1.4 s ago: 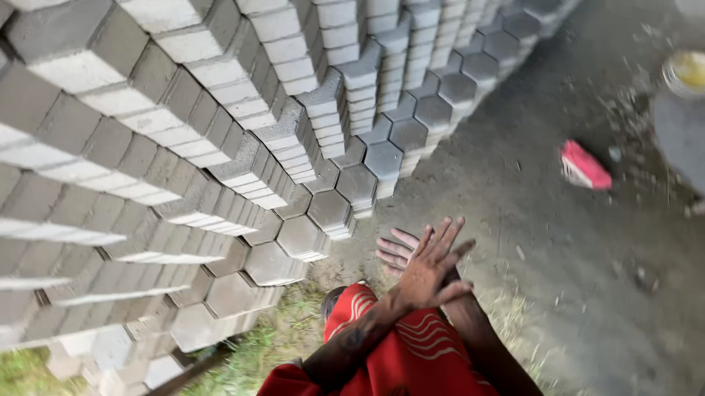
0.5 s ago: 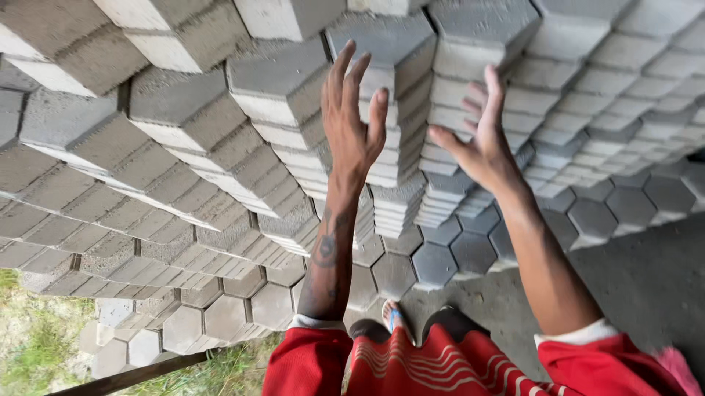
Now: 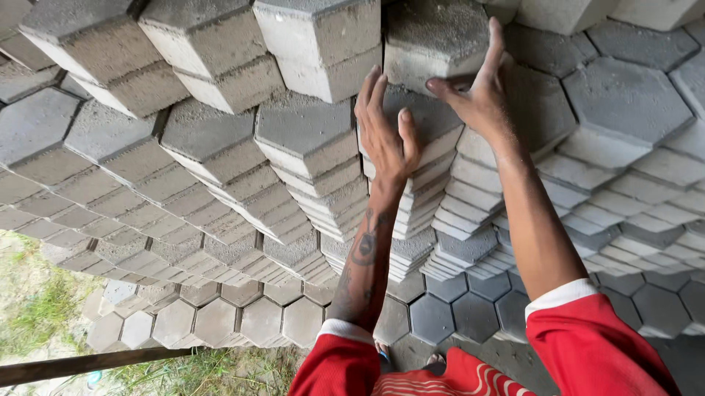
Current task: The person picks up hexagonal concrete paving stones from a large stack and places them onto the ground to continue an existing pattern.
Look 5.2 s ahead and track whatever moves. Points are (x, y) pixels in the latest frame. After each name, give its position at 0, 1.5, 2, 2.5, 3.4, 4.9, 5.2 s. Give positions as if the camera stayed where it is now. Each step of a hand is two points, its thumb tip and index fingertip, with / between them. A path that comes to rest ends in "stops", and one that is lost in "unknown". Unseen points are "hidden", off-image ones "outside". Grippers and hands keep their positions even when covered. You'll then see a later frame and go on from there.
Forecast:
gray-brown hexagonal paving stone: (437, 40) (493, 125) (491, 151) (406, 344) outside outside outside
left hand: (402, 112)/(384, 79) (476, 139)/(468, 160) (465, 171)/(439, 165) (400, 365)/(365, 360) outside outside outside
right hand: (428, 83)/(497, 20) (522, 174)/(574, 130) (548, 177)/(516, 155) (439, 348)/(416, 338) outside outside outside

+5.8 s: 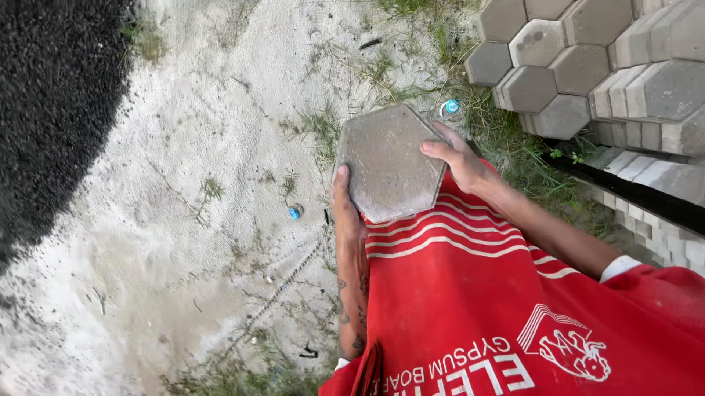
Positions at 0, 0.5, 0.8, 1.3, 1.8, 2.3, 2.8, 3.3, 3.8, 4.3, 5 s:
gray-brown hexagonal paving stone: (390, 163) outside outside outside outside (531, 37) (536, 42) (553, 33) stops
left hand: (345, 159)/(347, 154) outside outside outside outside (541, 19)/(530, 24) (549, 15)/(532, 29) (525, 36)/(501, 29) (482, 38)/(468, 34) outside outside
right hand: (423, 146)/(427, 125) (408, 7)/outside outside (517, 18)/outside (538, 7)/(514, 11) (520, 39)/(504, 43) (533, 50)/(511, 51) (505, 39)/(482, 43) (429, 43)/(425, 32) outside outside

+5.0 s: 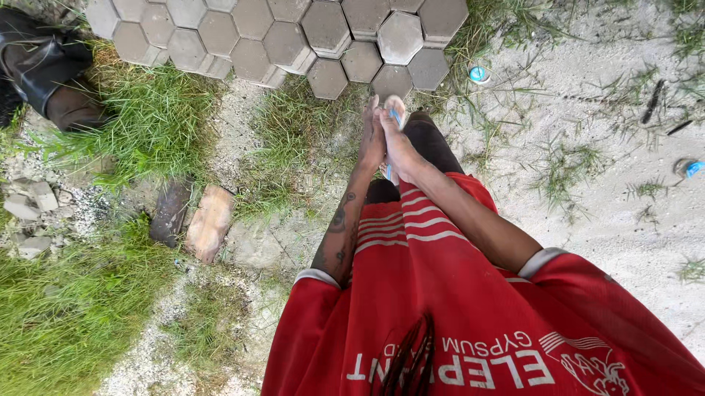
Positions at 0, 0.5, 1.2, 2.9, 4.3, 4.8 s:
left hand: (388, 107)/(386, 93) (367, 97)/(373, 74) (391, 92)/(386, 70) (411, 90)/(410, 81) outside outside
right hand: (378, 102)/(385, 106) (344, 82)/(342, 88) (398, 79)/(370, 88) (423, 53)/(423, 51) outside outside

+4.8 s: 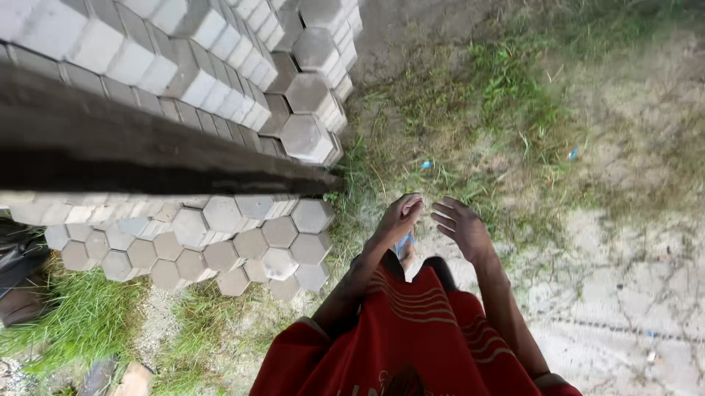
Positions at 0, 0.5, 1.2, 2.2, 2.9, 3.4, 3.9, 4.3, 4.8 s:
left hand: (421, 203)/(421, 193) (456, 52)/(453, 55) outside outside outside outside outside outside outside
right hand: (458, 202)/(444, 198) (479, 64)/(465, 70) outside outside outside outside outside outside outside

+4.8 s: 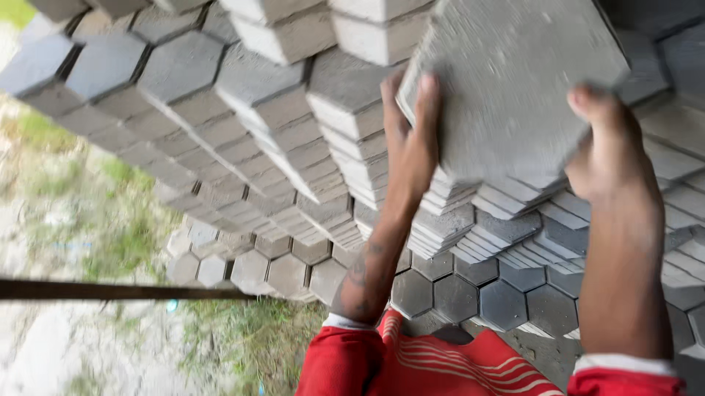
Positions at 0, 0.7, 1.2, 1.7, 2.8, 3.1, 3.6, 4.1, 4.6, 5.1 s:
light gray hexagonal paving stone: (512, 82) (371, 379) outside outside outside outside outside outside outside outside
left hand: (429, 84)/(422, 65) (340, 395)/(325, 381) outside outside outside outside outside outside outside outside
right hand: (579, 125)/(577, 110) (389, 355)/(386, 348) outside outside outside outside outside outside outside outside

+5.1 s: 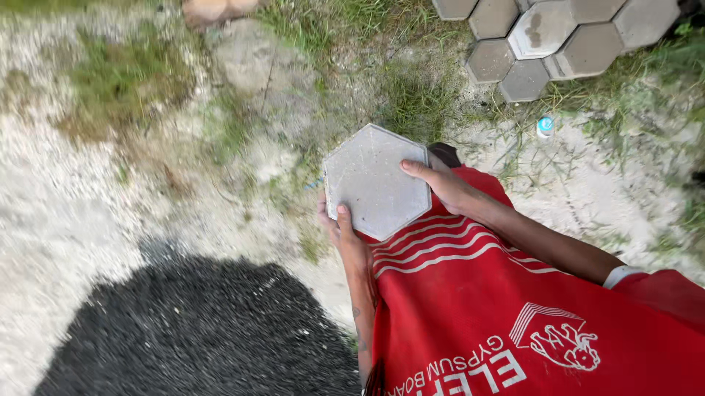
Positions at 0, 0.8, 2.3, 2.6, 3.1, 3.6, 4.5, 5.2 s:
light gray hexagonal paving stone: (376, 183) (429, 62) (485, 39) (483, 40) (487, 34) stops
left hand: (334, 207)/(324, 198) (412, 21)/(403, 18) (462, 45)/(467, 20) (462, 45)/(466, 19) (468, 41)/(463, 27) (439, 112)/(434, 112) (517, 346)/(520, 347) outside
right hand: (400, 162)/(398, 158) (476, 92)/(442, 72) (463, 46)/(476, 58) (464, 47)/(476, 58) (465, 44)/(467, 54) (416, 107)/(422, 109) (506, 364)/(500, 353) outside

